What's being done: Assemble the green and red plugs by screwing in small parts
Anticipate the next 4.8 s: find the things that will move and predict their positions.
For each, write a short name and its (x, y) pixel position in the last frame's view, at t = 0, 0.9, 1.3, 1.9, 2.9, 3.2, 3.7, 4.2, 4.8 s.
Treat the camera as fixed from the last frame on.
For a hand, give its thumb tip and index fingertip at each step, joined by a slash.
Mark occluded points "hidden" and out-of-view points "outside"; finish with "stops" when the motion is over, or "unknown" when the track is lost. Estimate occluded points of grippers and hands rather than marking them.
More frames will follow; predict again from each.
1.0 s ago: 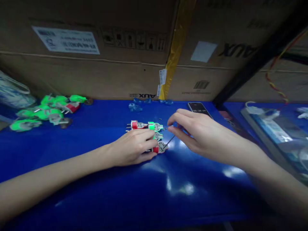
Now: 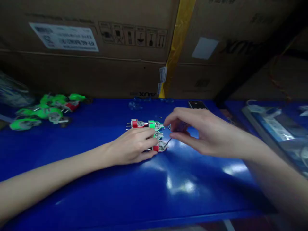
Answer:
small screwdriver: (170, 139) hidden hidden (185, 142) stops
small white cable clamp: hidden hidden hidden (167, 132) (161, 123) (162, 125) (165, 128) (164, 133) (163, 134)
left hand: (157, 150)/(155, 147) (157, 149)/(152, 148) (156, 149)/(151, 147) (157, 154)/(156, 145) (159, 130)/(156, 132) (160, 129)/(158, 133) (163, 128)/(163, 132) (161, 133)/(161, 136) (160, 133)/(160, 136)
right hand: (171, 134)/(166, 130) (163, 146)/(164, 147) (166, 146)/(166, 148) (171, 134)/(172, 135) (160, 128)/(168, 134) (161, 129)/(168, 134) (166, 128)/(170, 132) (164, 132)/(167, 136) (164, 133)/(169, 137)

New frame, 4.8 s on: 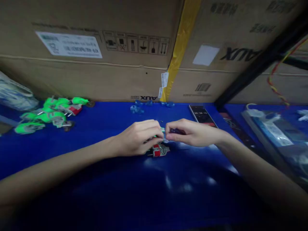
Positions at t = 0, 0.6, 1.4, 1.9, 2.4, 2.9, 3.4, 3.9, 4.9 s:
small screwdriver: (183, 150) (183, 150) (183, 150) (183, 150) hidden hidden hidden (186, 106) (145, 111)
left hand: (162, 140)/(162, 142) (164, 143)/(163, 144) (163, 142)/(162, 142) (162, 141)/(159, 141) (159, 136)/(163, 134) (158, 134)/(162, 133) (154, 126)/(158, 125) (151, 122)/(154, 120) (141, 127)/(143, 126)
right hand: (166, 139)/(171, 142) (174, 129)/(174, 132) (170, 128)/(170, 130) (165, 141)/(166, 139) (179, 125)/(175, 126) (176, 129)/(176, 130) (176, 130)/(174, 129) (177, 107)/(173, 113) (146, 100)/(147, 107)

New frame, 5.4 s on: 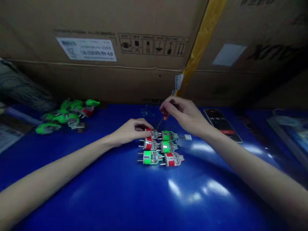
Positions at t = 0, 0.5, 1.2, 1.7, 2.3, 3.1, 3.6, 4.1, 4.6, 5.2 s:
small screwdriver: (163, 119) (162, 121) (162, 124) stops
right hand: (163, 103)/(162, 111) (160, 108)/(160, 116) (163, 115)/(163, 119) (163, 120)/(154, 123) (162, 116)/(162, 118) (162, 119)/(159, 120) (162, 115)/(163, 118) (164, 122)/(157, 123) (162, 116)/(163, 118) (163, 120)/(157, 121)

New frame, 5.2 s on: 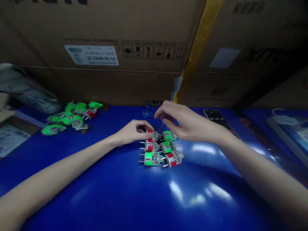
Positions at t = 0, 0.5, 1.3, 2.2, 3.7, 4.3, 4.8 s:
small screwdriver: (161, 125) (164, 116) hidden hidden hidden (163, 121) (160, 125)
right hand: (164, 119)/(158, 120) (167, 108)/(160, 101) (156, 132)/(159, 133) (156, 133)/(158, 133) (183, 138)/(182, 139) (158, 111)/(160, 115) (156, 119)/(160, 123)

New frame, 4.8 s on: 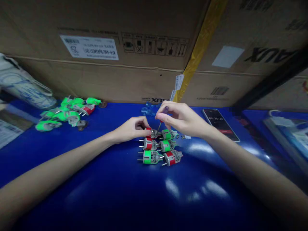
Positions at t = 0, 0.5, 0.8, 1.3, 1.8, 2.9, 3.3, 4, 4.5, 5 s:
small screwdriver: (160, 123) (161, 127) (162, 127) (169, 129) (176, 131) (162, 127) (161, 127) (163, 124) (162, 127) (162, 127)
left hand: (154, 133)/(148, 130) (154, 134)/(148, 130) (155, 135)/(148, 131) (155, 135)/(148, 131) (155, 135)/(148, 131) (154, 134)/(155, 134) stops
right hand: (156, 117)/(160, 121) (164, 116)/(165, 121) (167, 120)/(160, 123) (173, 131)/(167, 132) (175, 126)/(168, 125) (164, 120)/(158, 123) (163, 121)/(157, 122) (163, 115)/(163, 117) (164, 120)/(161, 122) (165, 121)/(159, 123)

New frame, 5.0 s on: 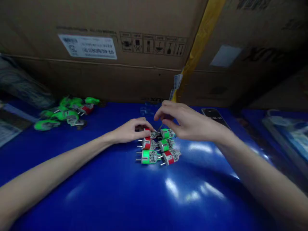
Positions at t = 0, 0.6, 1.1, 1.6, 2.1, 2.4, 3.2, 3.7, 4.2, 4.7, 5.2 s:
small screwdriver: (160, 126) (162, 124) (162, 122) (160, 126) (164, 120) (161, 122) (161, 118) hidden hidden hidden hidden
left hand: (152, 133)/(154, 133) (152, 133)/(153, 133) (152, 133)/(153, 132) (153, 133)/(153, 133) (153, 134)/(152, 131) (153, 134)/(152, 131) (152, 132)/(152, 130) (151, 131)/(151, 130) (150, 126)/(150, 126) (149, 125)/(151, 125) (150, 133)/(152, 125)
right hand: (164, 120)/(157, 122) (161, 115)/(161, 116) (161, 114)/(159, 113) (163, 120)/(157, 122) (162, 112)/(159, 106) (160, 116)/(157, 113) (159, 116)/(153, 116) (156, 134)/(157, 136) (154, 133)/(156, 135) (155, 131)/(154, 132) (157, 130)/(157, 132)

